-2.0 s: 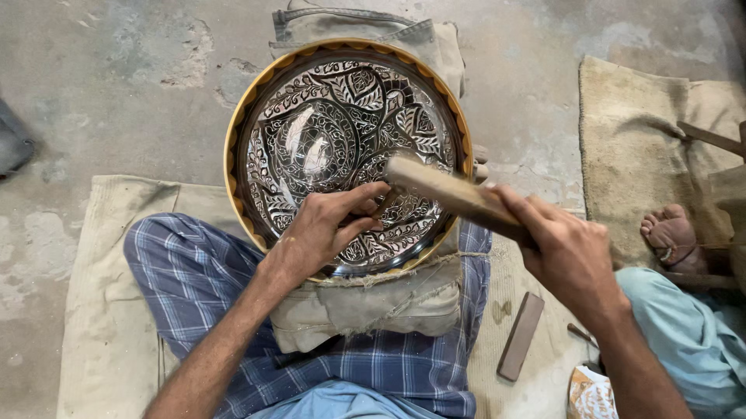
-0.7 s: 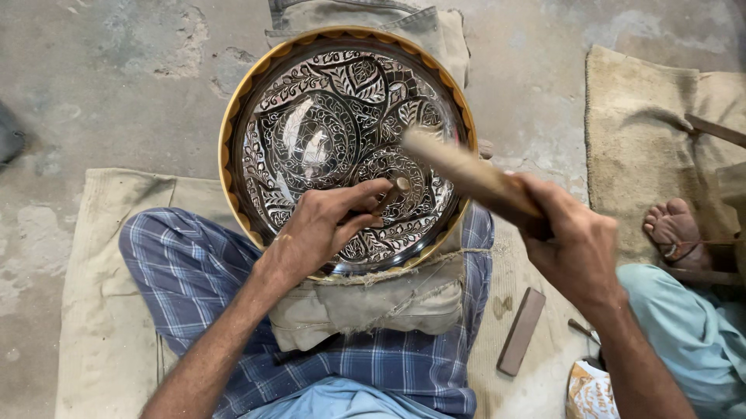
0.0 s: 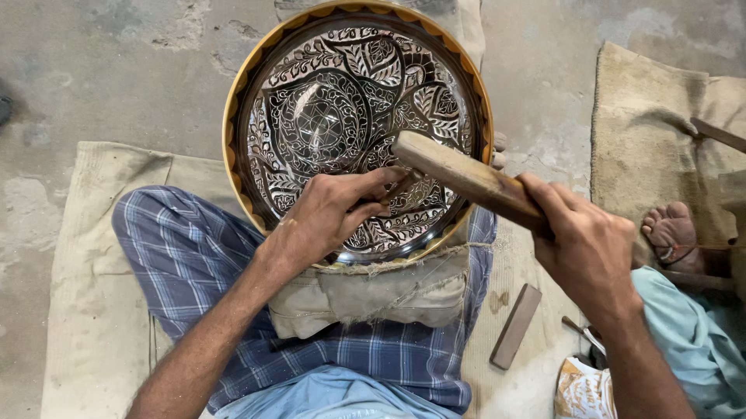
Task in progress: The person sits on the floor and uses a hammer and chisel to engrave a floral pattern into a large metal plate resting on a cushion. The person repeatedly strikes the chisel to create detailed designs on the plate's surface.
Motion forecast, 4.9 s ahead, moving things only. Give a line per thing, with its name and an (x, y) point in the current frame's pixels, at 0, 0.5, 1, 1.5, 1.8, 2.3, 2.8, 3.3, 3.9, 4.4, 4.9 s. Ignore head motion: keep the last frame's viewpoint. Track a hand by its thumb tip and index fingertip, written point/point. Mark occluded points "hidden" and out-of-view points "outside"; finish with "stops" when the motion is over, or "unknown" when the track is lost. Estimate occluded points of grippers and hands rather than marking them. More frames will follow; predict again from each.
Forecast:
wooden mallet stick: (472, 182) (511, 170) (477, 191) (616, 259) (542, 140) (484, 176) (506, 176) (491, 179) (546, 161) (514, 198) (526, 177)
right hand: (535, 222)/(524, 180) (533, 224)/(542, 172) (528, 230)/(525, 191) (456, 271)/(466, 251) (522, 243)/(544, 203) (531, 233)/(537, 174) (532, 232)/(547, 178) (532, 228)/(538, 172) (532, 226)/(568, 174) (524, 244)/(534, 187) (534, 240)/(554, 184)

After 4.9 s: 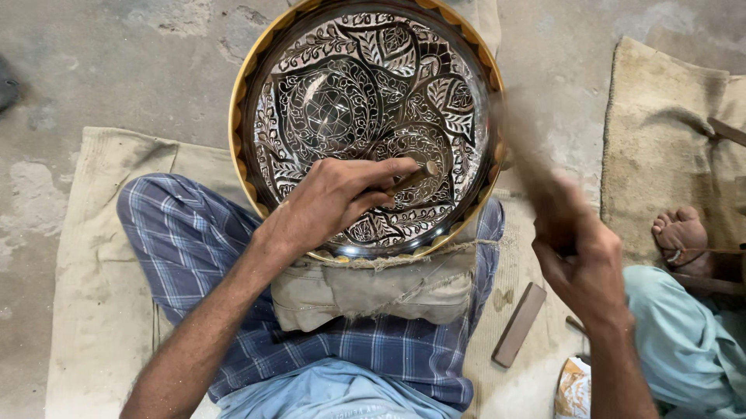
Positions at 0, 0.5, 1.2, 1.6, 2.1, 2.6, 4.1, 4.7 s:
wooden mallet stick: (534, 172) (480, 189) (546, 164) (548, 178) (497, 186) (511, 186) (542, 179) (492, 171)
small metal chisel: (415, 178) (406, 178) (415, 175) (414, 176) (411, 176) (410, 175) (415, 187) (394, 172)
left hand: (391, 206)/(416, 161) (390, 206)/(414, 161) (390, 204)/(416, 160) (388, 205)/(413, 161) (384, 203)/(412, 163) (386, 205)/(413, 163) (388, 209)/(420, 174) (383, 197)/(392, 151)
right hand: (540, 237)/(563, 180) (530, 239)/(526, 186) (527, 231)/(544, 192) (537, 227)/(568, 180) (545, 219)/(549, 177) (541, 233)/(550, 179) (532, 237)/(568, 188) (551, 225)/(545, 169)

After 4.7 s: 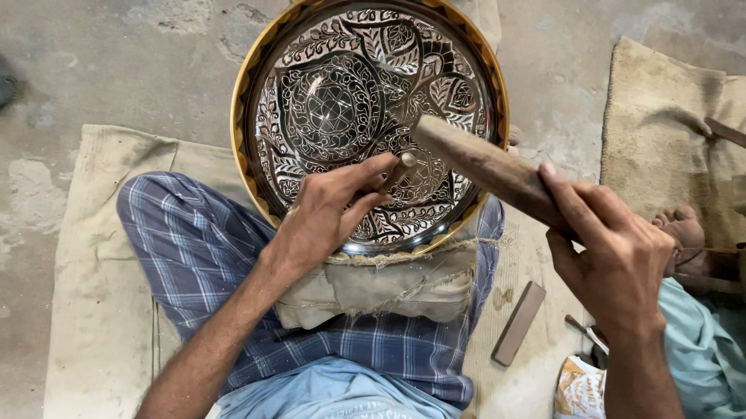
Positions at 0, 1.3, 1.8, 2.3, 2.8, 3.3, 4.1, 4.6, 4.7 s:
wooden mallet stick: (494, 173) (623, 263) (521, 169) (510, 189) (490, 196) (493, 194) (481, 204) (484, 199) (516, 200)
left hand: (386, 199)/(395, 153) (381, 200)/(396, 160) (383, 205)/(405, 164) (381, 204)/(404, 163) (383, 205)/(408, 165) (383, 206)/(410, 166) (385, 207)/(414, 174) stops
right hand: (554, 228)/(548, 172) (482, 264)/(506, 252) (511, 240)/(544, 195) (528, 240)/(539, 194) (521, 244)/(543, 192) (524, 243)/(539, 195) (521, 254)/(540, 200) (522, 248)/(531, 202) (522, 248)/(538, 199)

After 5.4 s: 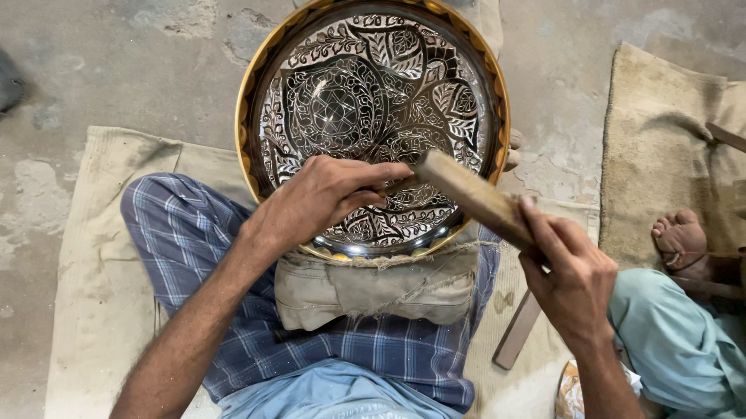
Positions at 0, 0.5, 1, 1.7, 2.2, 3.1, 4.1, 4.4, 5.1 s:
wooden mallet stick: (479, 201) (514, 200) (512, 204) (516, 206) (552, 185) (499, 194) (493, 197) (536, 190) (518, 195)
small metal chisel: (403, 185) (407, 183) (406, 181) (408, 182) (408, 182) (408, 180) (406, 179) (406, 180) (367, 161)
left hand: (382, 205)/(410, 171) (381, 204)/(408, 169) (380, 205)/(407, 169) (381, 204)/(409, 169) (380, 204)/(410, 171) (379, 204)/(410, 171) (377, 204)/(407, 169) (378, 204)/(407, 169) (364, 181)/(376, 147)
right hand: (523, 253)/(542, 198) (523, 251)/(542, 198) (520, 247)/(548, 198) (524, 241)/(553, 193) (524, 240)/(552, 194) (530, 236)/(548, 195) (521, 241)/(536, 196) (516, 245)/(537, 193) (500, 243)/(528, 205)

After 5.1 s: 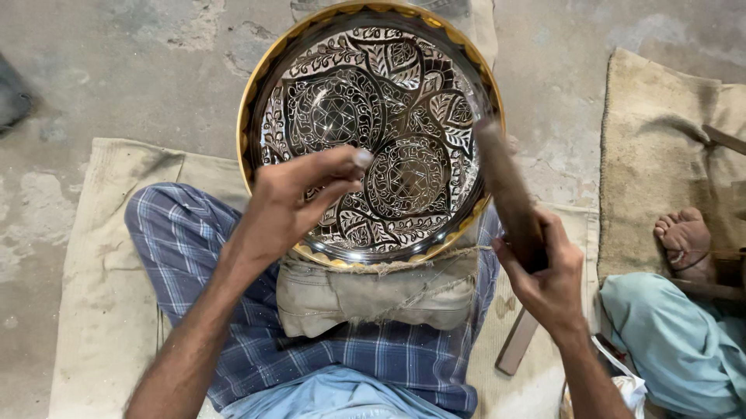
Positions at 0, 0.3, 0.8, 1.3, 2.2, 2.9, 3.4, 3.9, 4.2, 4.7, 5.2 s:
wooden mallet stick: (511, 196) (508, 154) (632, 203) (516, 154) (481, 181) (512, 179) (502, 185) (478, 190) (517, 182) (527, 177) (527, 178)
small metal chisel: (358, 166) (355, 169) (377, 177) (392, 181) (395, 176) (398, 176) (398, 177) (396, 179) (402, 179) stops
large engraved metal plate with yellow rim: (372, 136) (387, 140) (367, 134) stops
left hand: (356, 186)/(366, 153) (351, 196)/(355, 152) (368, 206)/(378, 160) (377, 205)/(392, 165) (378, 205)/(395, 163) (378, 205)/(399, 164) (379, 204)/(400, 164) (380, 207)/(401, 165) stops
right hand: (495, 244)/(521, 206) (483, 219)/(507, 197) (495, 251)/(525, 231) (498, 255)/(521, 211) (531, 232)/(532, 176) (533, 231)/(543, 177) (536, 230)/(544, 178) (532, 240)/(534, 187) (527, 240)/(546, 187) stops

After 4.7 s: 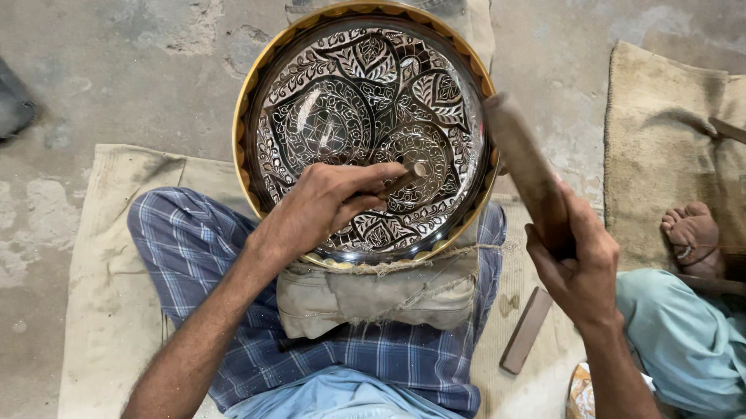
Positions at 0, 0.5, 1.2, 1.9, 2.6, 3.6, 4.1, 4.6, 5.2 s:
wooden mallet stick: (530, 175) (531, 176) (528, 182) (483, 195) (481, 200) (489, 195) (516, 191) (509, 191) (504, 187)
right hand: (533, 239)/(547, 183) (532, 239)/(550, 181) (528, 241)/(541, 190) (527, 236)/(546, 188) (525, 247)/(533, 196) (527, 239)/(540, 195) (528, 241)/(544, 191) stops

